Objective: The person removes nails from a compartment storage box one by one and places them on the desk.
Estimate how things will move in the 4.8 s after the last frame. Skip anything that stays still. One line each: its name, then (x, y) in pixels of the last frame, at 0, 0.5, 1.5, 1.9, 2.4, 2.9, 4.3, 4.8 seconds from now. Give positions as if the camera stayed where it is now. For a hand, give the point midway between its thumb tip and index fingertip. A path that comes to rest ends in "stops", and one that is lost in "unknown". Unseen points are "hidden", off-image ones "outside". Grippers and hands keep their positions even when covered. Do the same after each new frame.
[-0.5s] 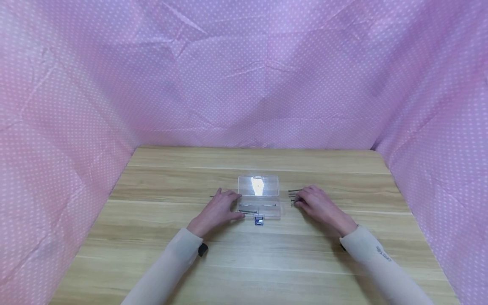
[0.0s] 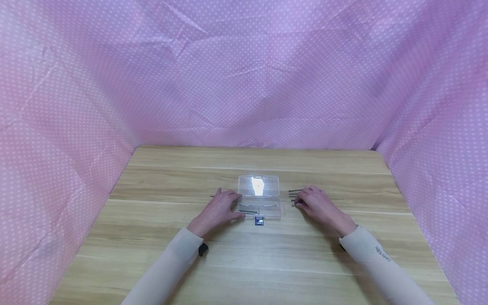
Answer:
right hand: (297, 207) (296, 206) (284, 201) (276, 202) (270, 205) (265, 206) (266, 206) (272, 197)

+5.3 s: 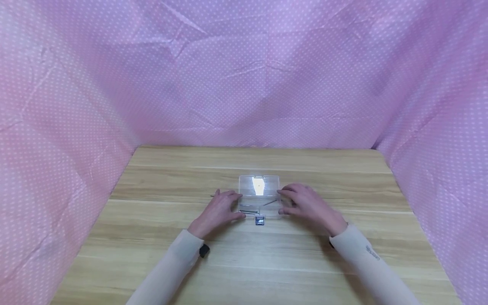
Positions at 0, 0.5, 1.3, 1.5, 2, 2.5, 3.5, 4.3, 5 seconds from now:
left hand: (241, 208) (243, 205) (264, 202) (268, 202) (270, 203) (268, 205) (274, 205) (275, 204) (274, 198)

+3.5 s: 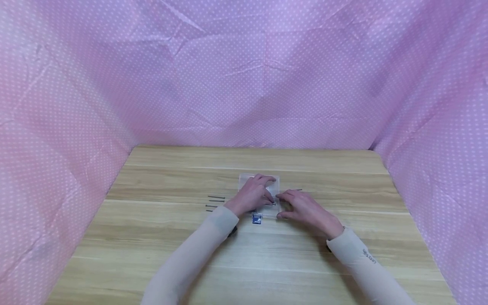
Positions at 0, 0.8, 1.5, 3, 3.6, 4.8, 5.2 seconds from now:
dark metal nail: (270, 202) (270, 200) (269, 195) (239, 186) (225, 187) (216, 190) (216, 190)
left hand: (272, 205) (273, 204) (271, 198) (244, 190) (230, 190) (220, 193) (220, 194)

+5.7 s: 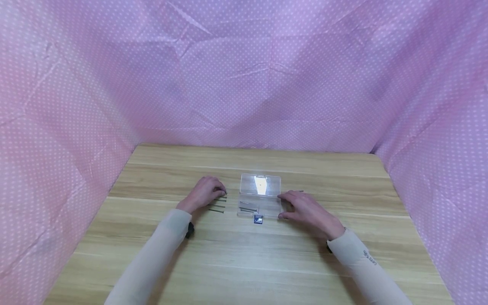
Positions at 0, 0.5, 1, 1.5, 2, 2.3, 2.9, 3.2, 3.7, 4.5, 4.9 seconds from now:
dark metal nail: (249, 203) (249, 203) (249, 203) (249, 203) (249, 203) (249, 203) (249, 203) (251, 205) (252, 206) (254, 199) (258, 198)
left hand: (222, 194) (227, 193) (238, 201) (240, 203) (239, 205) (240, 207) stops
right hand: (278, 209) (278, 209) (279, 209) (279, 209) (278, 208) (269, 200) (251, 205) (248, 206) (247, 207) (245, 203) (251, 200)

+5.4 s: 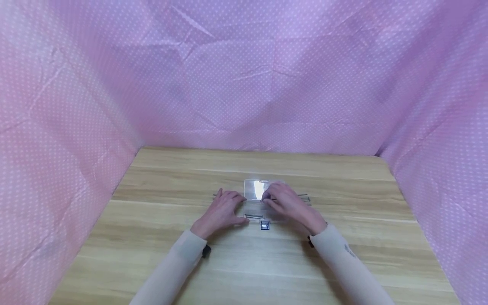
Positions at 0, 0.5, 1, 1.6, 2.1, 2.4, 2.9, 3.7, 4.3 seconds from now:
dark metal nail: (271, 200) (288, 199) (298, 198) (304, 192) (304, 203) (304, 206) (306, 208) (307, 212) (308, 215)
right hand: (262, 202) (281, 202) (292, 200) (298, 193) (298, 205) (299, 209) (299, 211) (300, 214) (297, 204)

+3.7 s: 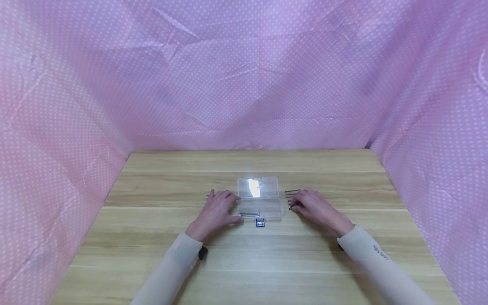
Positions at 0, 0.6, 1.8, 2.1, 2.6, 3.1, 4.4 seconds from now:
right hand: (292, 210) (288, 200) (247, 217) (245, 219) (240, 220) stops

